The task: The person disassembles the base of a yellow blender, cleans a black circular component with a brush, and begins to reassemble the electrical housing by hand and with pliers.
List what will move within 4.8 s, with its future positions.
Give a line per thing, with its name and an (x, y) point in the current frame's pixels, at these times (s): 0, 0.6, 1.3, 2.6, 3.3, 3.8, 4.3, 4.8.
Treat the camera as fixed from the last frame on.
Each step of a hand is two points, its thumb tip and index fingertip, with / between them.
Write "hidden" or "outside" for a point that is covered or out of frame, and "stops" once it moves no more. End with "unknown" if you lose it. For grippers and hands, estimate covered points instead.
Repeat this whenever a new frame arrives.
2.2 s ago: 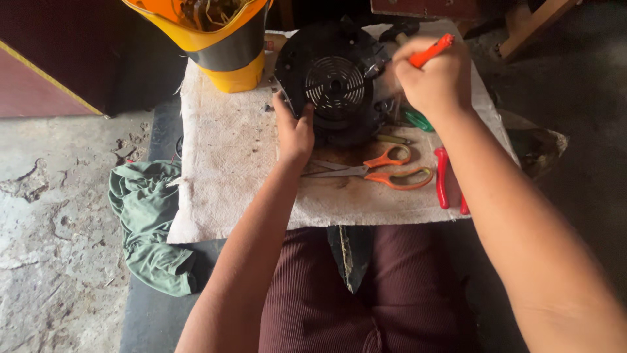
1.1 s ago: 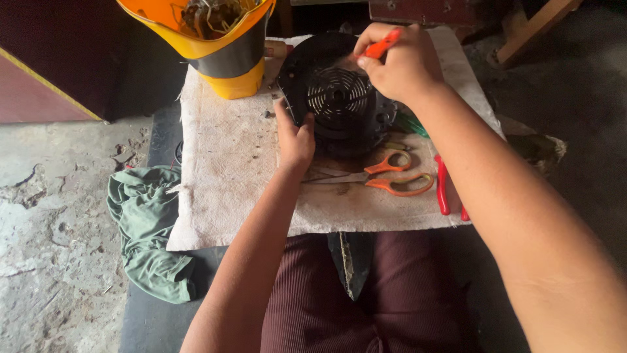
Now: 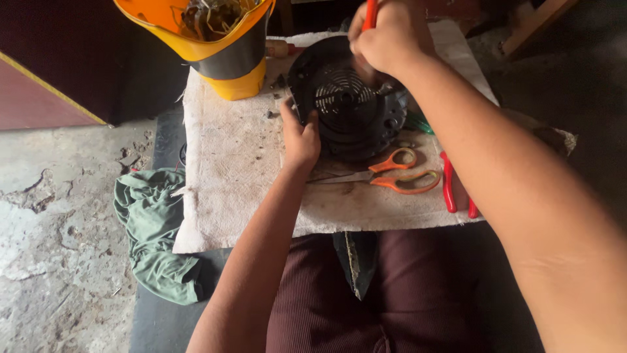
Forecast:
paintbrush with orange-red handle: (368, 31) (358, 63) (344, 37) (365, 44) (371, 38) (342, 53) (406, 20) (395, 29)
right hand: (360, 48)/(357, 47) (346, 79)/(346, 77) (349, 34)/(359, 44) (367, 46)/(352, 47) (353, 39)/(356, 38) (341, 51)/(337, 61) (385, 32)/(386, 26) (385, 34)/(392, 18)

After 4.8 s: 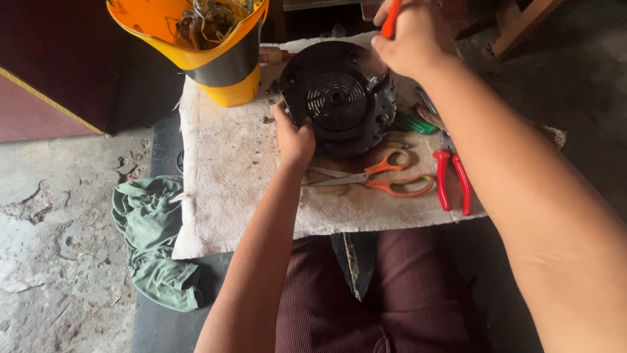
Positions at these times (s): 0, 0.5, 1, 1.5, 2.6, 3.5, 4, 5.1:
black round vented blender base cover: (336, 97) (334, 96) (338, 97) (341, 98) (328, 86) (373, 68) (387, 94) (377, 103)
paintbrush with orange-red handle: (386, 31) (347, 42) (362, 33) (374, 26) (442, 83) (394, 134) stops
left hand: (306, 119)/(290, 98) (304, 121)/(286, 98) (307, 121)/(289, 97) (308, 120)/(291, 96) (308, 120)/(282, 100) (344, 140)/(338, 103) (345, 140)/(360, 102) (339, 139)/(353, 105)
right hand: (377, 36)/(383, 20) (341, 50)/(349, 40) unknown

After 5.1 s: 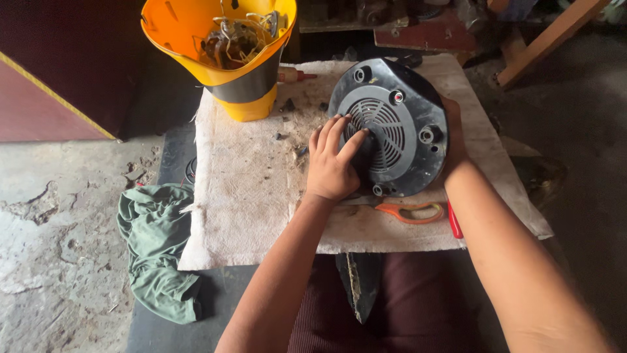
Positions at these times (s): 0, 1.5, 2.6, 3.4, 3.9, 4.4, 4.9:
black round vented blender base cover: (388, 127) (369, 130) (365, 139) (364, 142) (360, 143) (357, 121) (349, 87)
left hand: (348, 160)/(365, 129) (360, 48)/(348, 59) (358, 68)/(354, 71) (360, 72)/(357, 71) (350, 75)/(348, 75) (352, 44)/(348, 27) (349, 43)/(359, 7)
right hand: (437, 92)/(411, 99) (409, 103)/(387, 93) (392, 128)/(380, 120) (388, 128)/(374, 121) (391, 125)/(374, 119) (380, 113)/(371, 120) (349, 121)/(340, 122)

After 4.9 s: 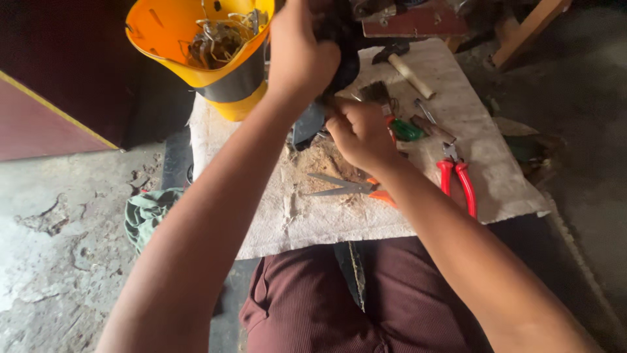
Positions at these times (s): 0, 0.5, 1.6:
black round vented blender base cover: (323, 83) (317, 93) (310, 87)
paintbrush with orange-red handle: (384, 108) (384, 108) (375, 121)
left hand: (319, 42)/(324, 7) (311, 57)/(315, 28) (300, 63)/(306, 30)
right hand: (326, 116)/(319, 118) (316, 115)/(320, 122) (372, 121)/(383, 105)

